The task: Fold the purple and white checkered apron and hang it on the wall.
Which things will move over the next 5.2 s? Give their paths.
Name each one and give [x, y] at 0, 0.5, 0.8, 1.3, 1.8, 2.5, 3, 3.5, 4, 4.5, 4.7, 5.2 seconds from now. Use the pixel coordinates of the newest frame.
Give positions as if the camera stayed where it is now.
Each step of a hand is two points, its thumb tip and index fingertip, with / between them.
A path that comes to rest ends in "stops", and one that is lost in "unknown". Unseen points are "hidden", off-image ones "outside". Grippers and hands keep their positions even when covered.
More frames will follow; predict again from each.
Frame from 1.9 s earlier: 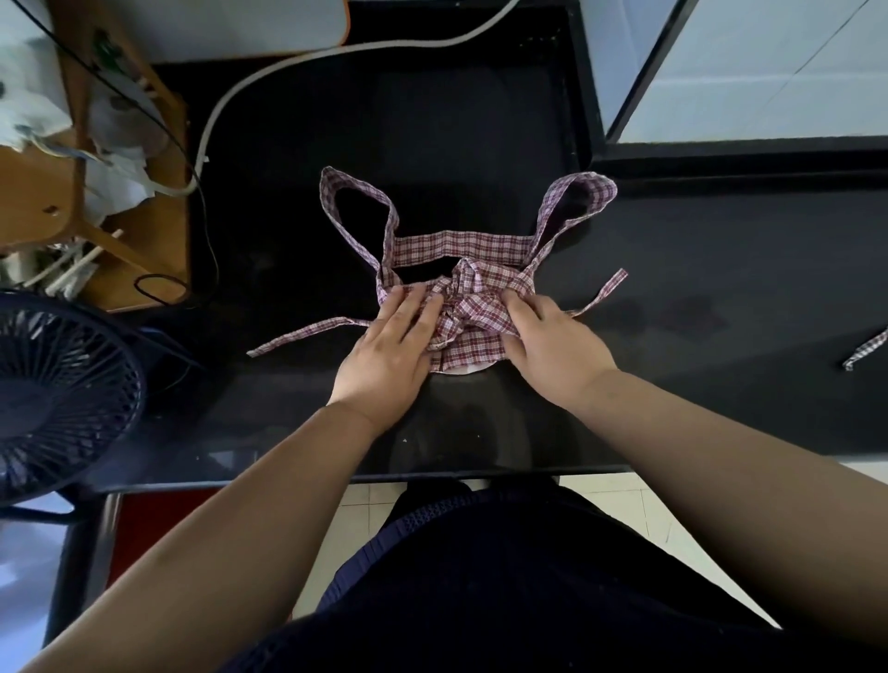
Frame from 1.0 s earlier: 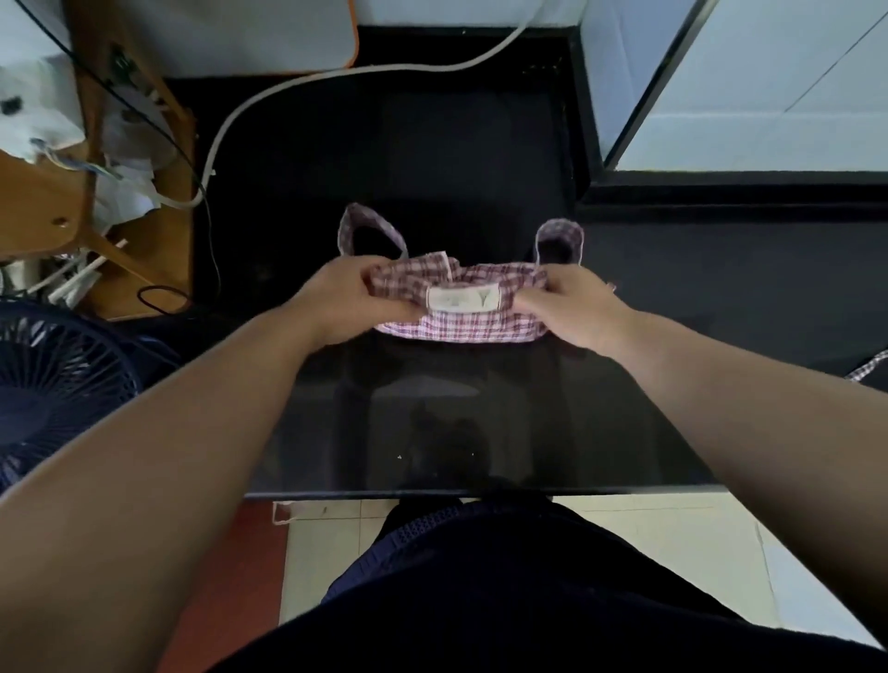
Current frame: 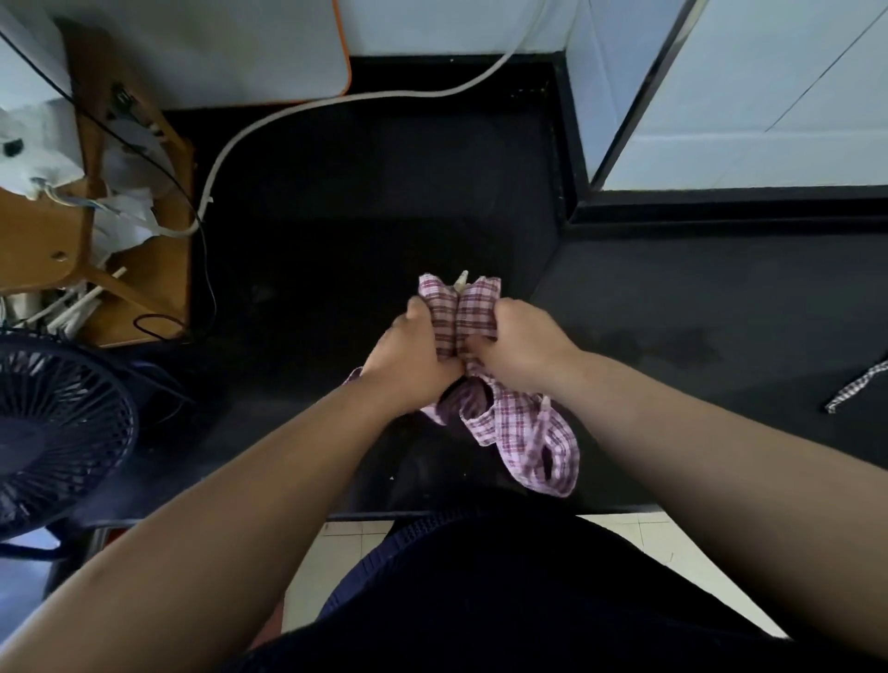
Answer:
pink and purple plaid apron: [465, 354] [468, 367] [472, 369] [479, 371] [476, 362] [476, 381] [474, 379] [476, 379] [470, 381] [467, 378] [463, 380] [444, 385]
left hand: [460, 348]/[430, 312] [456, 334]/[447, 331] [453, 332]/[427, 353] [436, 344]/[445, 325] [425, 320]/[435, 313] [461, 328]/[474, 312] [470, 323]/[478, 308] [471, 322]/[473, 312] [473, 321]/[476, 309] [462, 311]/[464, 304] [457, 313]/[461, 305] [444, 316]/[449, 311]
right hand: [468, 333]/[485, 341] [475, 331]/[507, 349] [482, 343]/[506, 330] [512, 328]/[504, 320] [494, 331]/[501, 305] [475, 319]/[458, 321] [478, 329]/[456, 320] [478, 294]/[481, 324] [484, 319]/[469, 309] [463, 345]/[459, 321] [461, 351]/[442, 300] [461, 330]/[442, 318]

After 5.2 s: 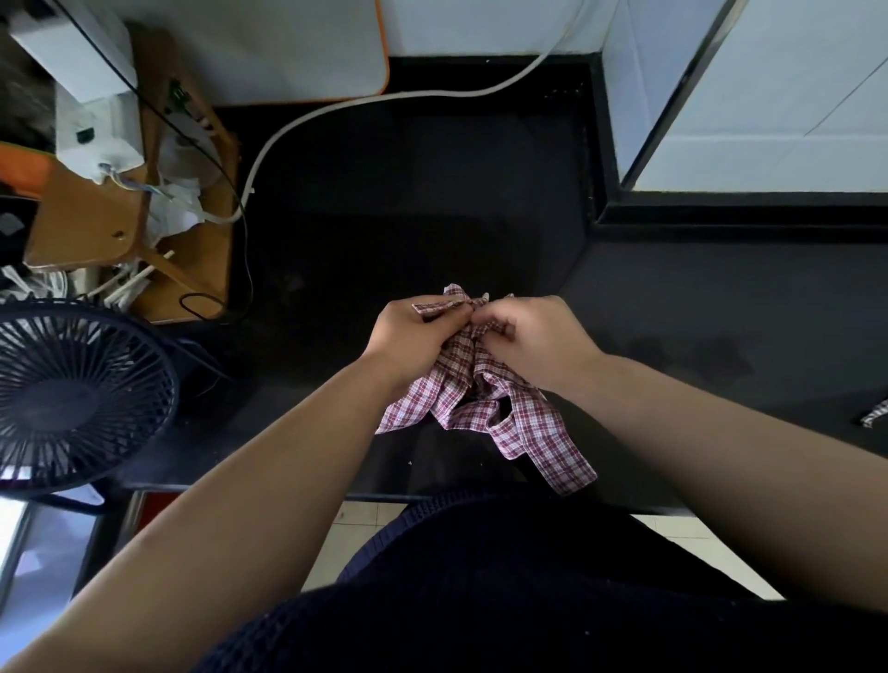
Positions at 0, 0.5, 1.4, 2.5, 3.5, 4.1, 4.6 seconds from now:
pink and purple plaid apron: [465, 375] [474, 368] [464, 363] [483, 362] [483, 378] stops
left hand: [469, 307]/[474, 303] [464, 306]/[473, 312] [406, 316]/[412, 317] [447, 305]/[467, 318] [481, 326]/[474, 301] [476, 322]/[483, 317] [471, 316]/[463, 325]
right hand: [485, 322]/[466, 309] [502, 307]/[490, 301] [523, 315]/[514, 324] [528, 292]/[533, 320] [482, 296]/[489, 316] [483, 316]/[477, 323] [500, 322]/[506, 338]

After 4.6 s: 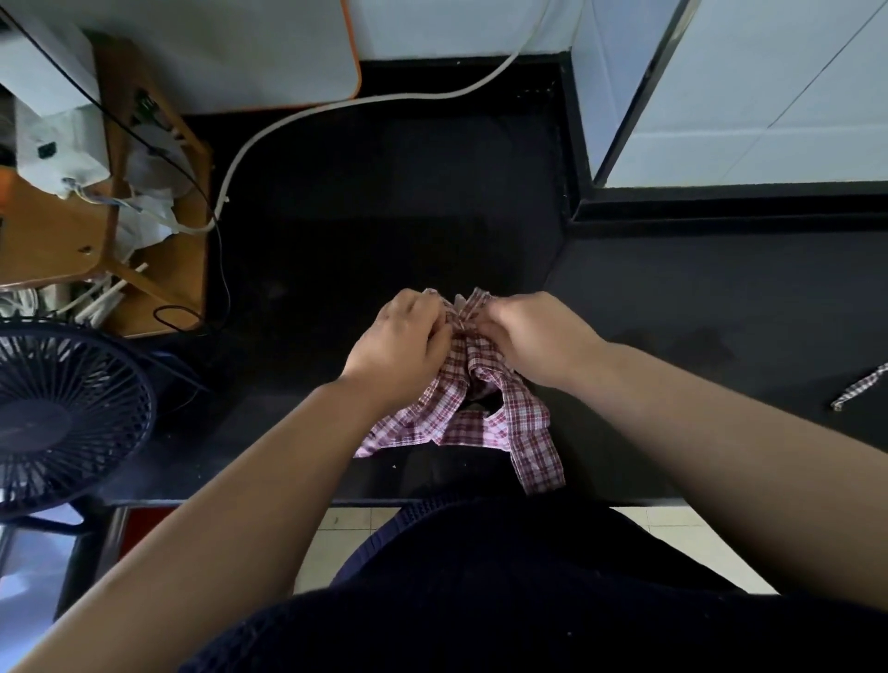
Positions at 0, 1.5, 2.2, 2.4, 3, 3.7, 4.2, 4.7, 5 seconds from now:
pink and purple plaid apron: [468, 377] [504, 323] outside outside outside hidden hidden hidden hidden
left hand: [448, 319]/[440, 328] [432, 302]/[386, 331] outside outside unknown
right hand: [477, 323]/[483, 339] [561, 299]/[551, 327] outside/[831, 213] outside unknown

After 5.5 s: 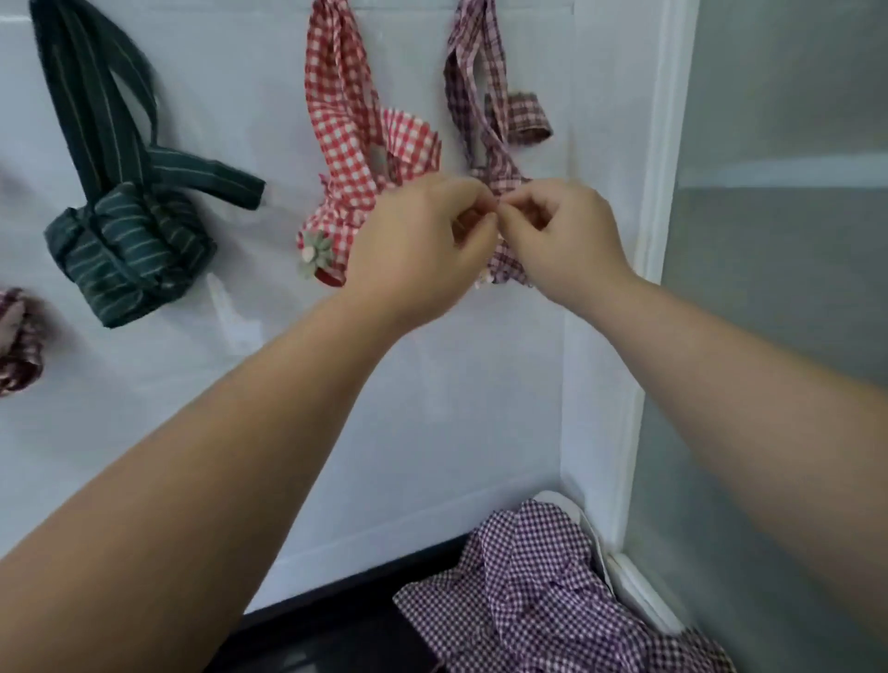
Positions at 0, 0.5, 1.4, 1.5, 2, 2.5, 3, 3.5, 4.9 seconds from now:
purple and white checkered apron with daisy: [541, 597] [560, 667] outside outside outside outside outside outside outside
left hand: [486, 201]/[494, 204] [510, 588]/[506, 572] [111, 645]/[118, 663] outside outside outside outside outside outside
right hand: [496, 196]/[487, 207] [545, 585]/[553, 547] [337, 619]/[342, 636] [263, 620]/[270, 633] outside outside outside outside outside

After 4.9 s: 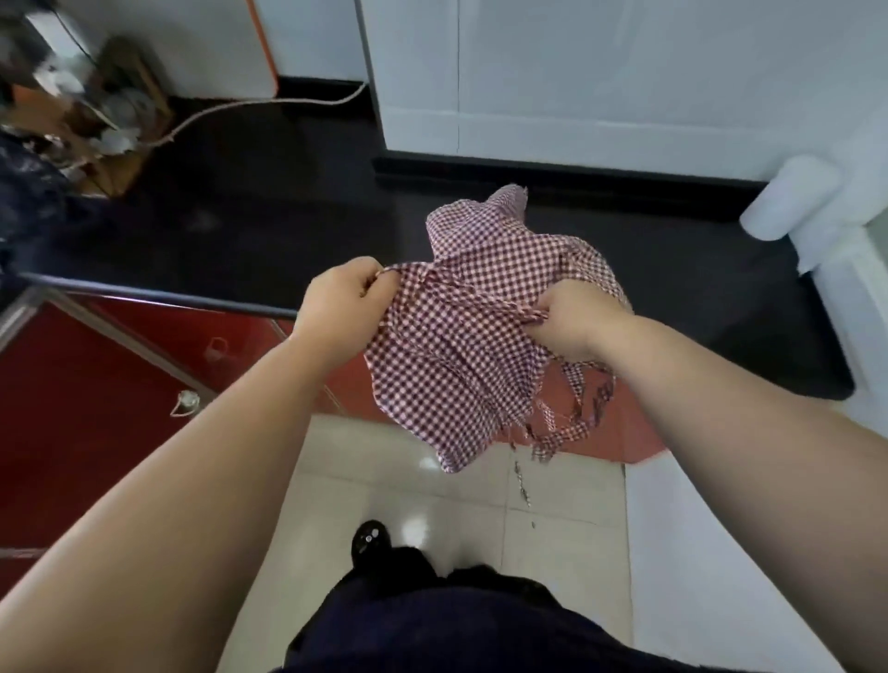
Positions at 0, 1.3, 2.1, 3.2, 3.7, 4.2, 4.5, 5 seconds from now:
purple and white checkered apron with daisy: [479, 326] outside outside [200, 672] [218, 671] [121, 595] [152, 382] [222, 201]
left hand: [389, 266]/[383, 294] [158, 661]/[147, 548] outside/[9, 615] outside [33, 568]/[35, 514] outside outside outside
right hand: [528, 323]/[538, 337] [128, 651]/[126, 618] [251, 486]/[226, 514] [305, 435]/[292, 437] [296, 453]/[285, 405] [202, 295]/[218, 301] [190, 85]/[181, 96] outside

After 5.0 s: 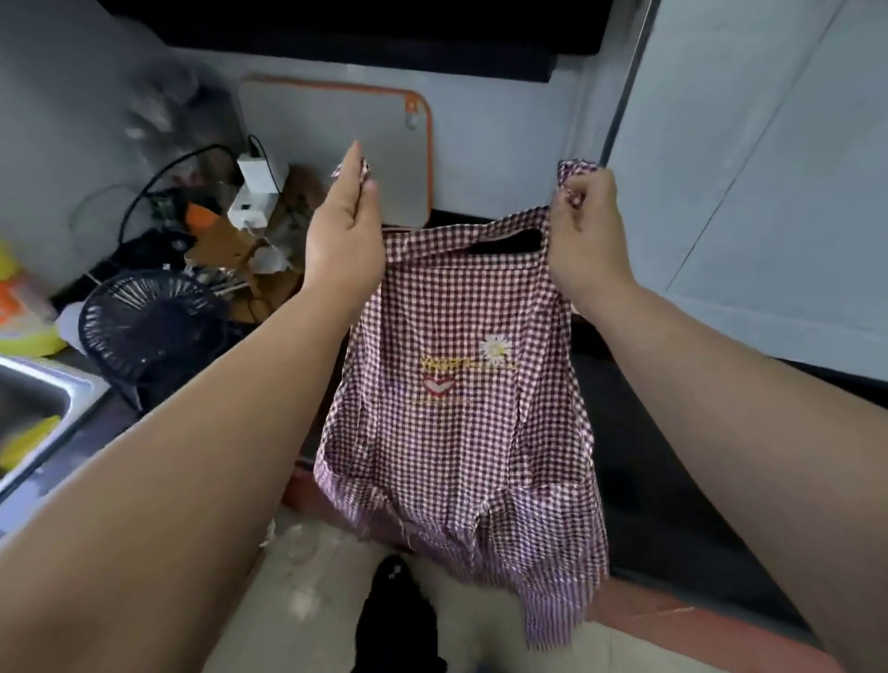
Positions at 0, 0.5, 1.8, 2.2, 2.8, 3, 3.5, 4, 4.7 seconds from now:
purple and white checkered apron with daisy: [461, 423] [427, 357] [437, 371] [438, 376] [432, 372] [433, 377] [421, 375] [427, 370] [447, 367]
left hand: [368, 183]/[351, 147] [398, 177]/[392, 161] [416, 263]/[407, 257] [390, 379]/[369, 337] [374, 428]/[370, 424] [352, 411]/[359, 408] [337, 429]/[333, 430] [354, 365]/[339, 374] [397, 323]/[388, 312]
right hand: [557, 190]/[559, 189] [509, 169]/[529, 155] [487, 270]/[500, 251] [453, 388]/[463, 363] [358, 365]/[378, 398] [396, 402]/[403, 409] [396, 382]/[421, 397] [402, 363]/[438, 361] [506, 330]/[549, 308]

